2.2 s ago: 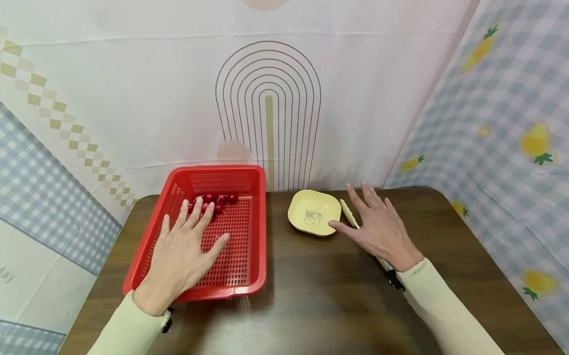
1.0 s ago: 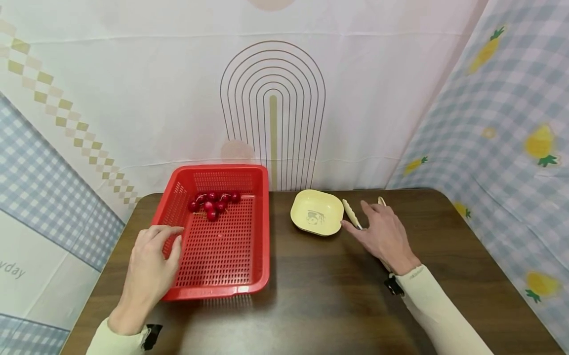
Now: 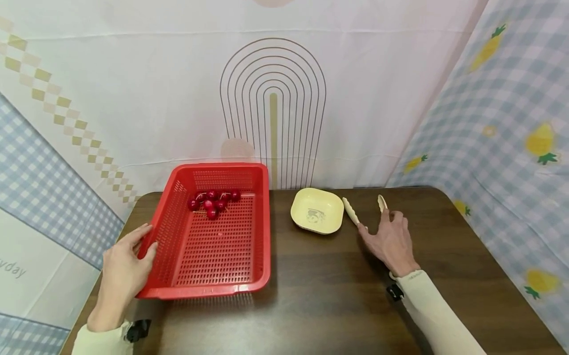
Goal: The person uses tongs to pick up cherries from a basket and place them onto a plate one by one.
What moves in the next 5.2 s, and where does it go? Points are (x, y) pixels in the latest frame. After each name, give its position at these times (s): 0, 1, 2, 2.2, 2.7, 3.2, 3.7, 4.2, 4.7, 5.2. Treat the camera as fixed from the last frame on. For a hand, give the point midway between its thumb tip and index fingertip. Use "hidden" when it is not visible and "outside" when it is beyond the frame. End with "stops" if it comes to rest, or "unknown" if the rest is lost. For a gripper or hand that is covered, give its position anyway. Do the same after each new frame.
pale yellow tongs: (375, 229) (376, 232) (377, 226) (378, 225) (380, 222) (382, 223) (383, 222) (383, 217) (377, 215) (375, 216)
right hand: (376, 218) (376, 232) (386, 222) (386, 221) (388, 222) (388, 223) (387, 224) (389, 221) (383, 217) (381, 218)

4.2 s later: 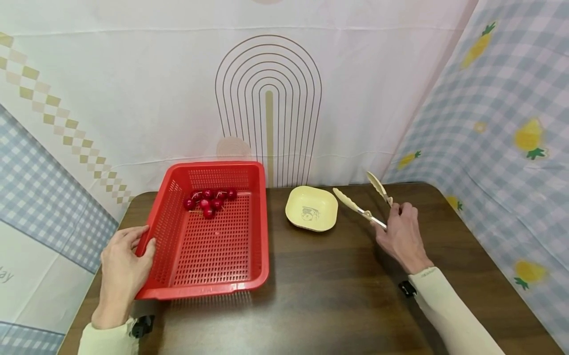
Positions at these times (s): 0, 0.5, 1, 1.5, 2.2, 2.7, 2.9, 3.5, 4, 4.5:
pale yellow tongs: (380, 214) (374, 211) (372, 212) (365, 212) (359, 202) (353, 202) (352, 202) (347, 206) (343, 207) (338, 206)
right hand: (385, 217) (379, 214) (377, 215) (371, 215) (365, 204) (359, 203) (357, 202) (353, 206) (348, 207) (343, 206)

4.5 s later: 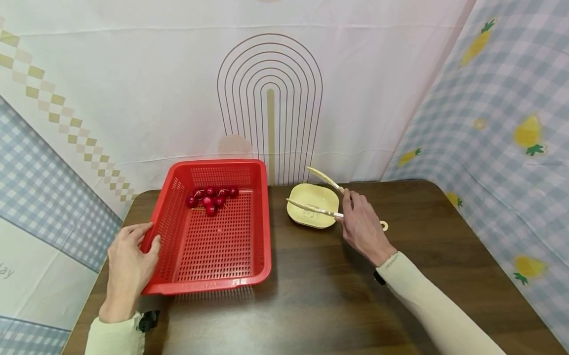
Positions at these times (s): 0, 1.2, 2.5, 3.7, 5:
pale yellow tongs: (339, 203) (328, 191) (307, 180) (275, 183) (256, 188)
right hand: (343, 203) (333, 191) (313, 182) (279, 184) (260, 189)

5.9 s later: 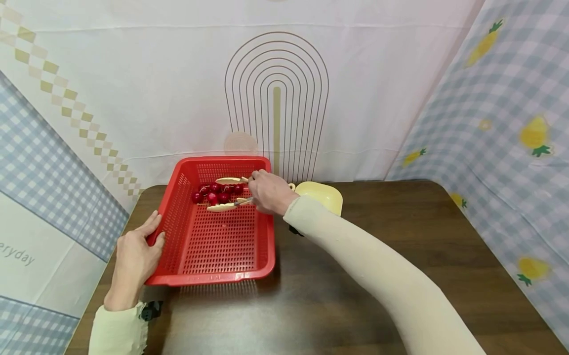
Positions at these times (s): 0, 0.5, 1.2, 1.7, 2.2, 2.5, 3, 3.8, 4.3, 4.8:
pale yellow tongs: (247, 191) (244, 197) (243, 201) (242, 202) (242, 200) (242, 200) (244, 197) (251, 195) stops
red cherry: (215, 207) (215, 207) (215, 207) (215, 205) (217, 203) (216, 202) (217, 199) (222, 196) stops
right hand: (256, 196) (254, 202) (252, 204) (252, 205) (250, 204) (250, 203) (254, 200) (264, 199) stops

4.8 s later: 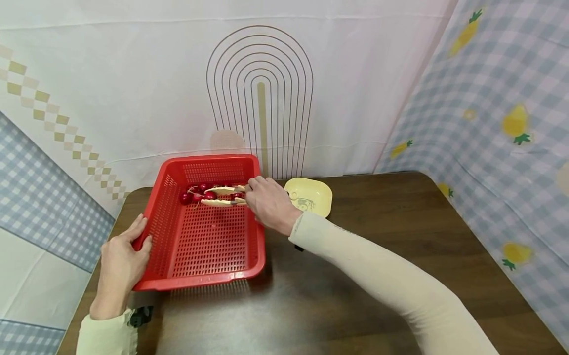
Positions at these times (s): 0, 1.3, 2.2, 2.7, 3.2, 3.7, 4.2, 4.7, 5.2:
pale yellow tongs: (243, 195) (274, 191) (297, 189) (312, 188) (322, 191) stops
red cherry: (210, 196) (236, 186) (259, 179) (274, 175) (287, 177) (294, 179) (296, 181) (293, 195) (293, 195)
right hand: (254, 202) (280, 194) (302, 192) (317, 193) (327, 193) (331, 195) stops

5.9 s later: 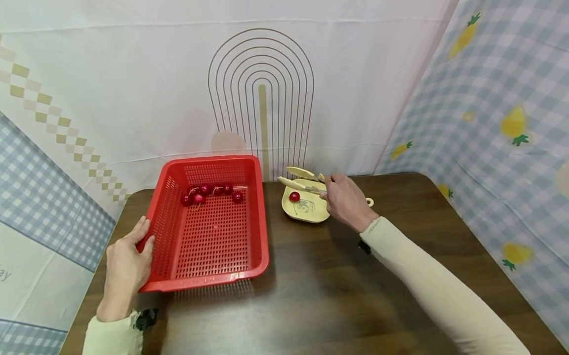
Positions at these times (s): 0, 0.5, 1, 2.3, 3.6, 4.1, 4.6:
pale yellow tongs: (321, 184) (311, 179) (300, 174) (272, 178) (256, 188) (253, 189) (250, 189)
right hand: (326, 190) (317, 185) (306, 181) (282, 188) (261, 192) (252, 190) (248, 192)

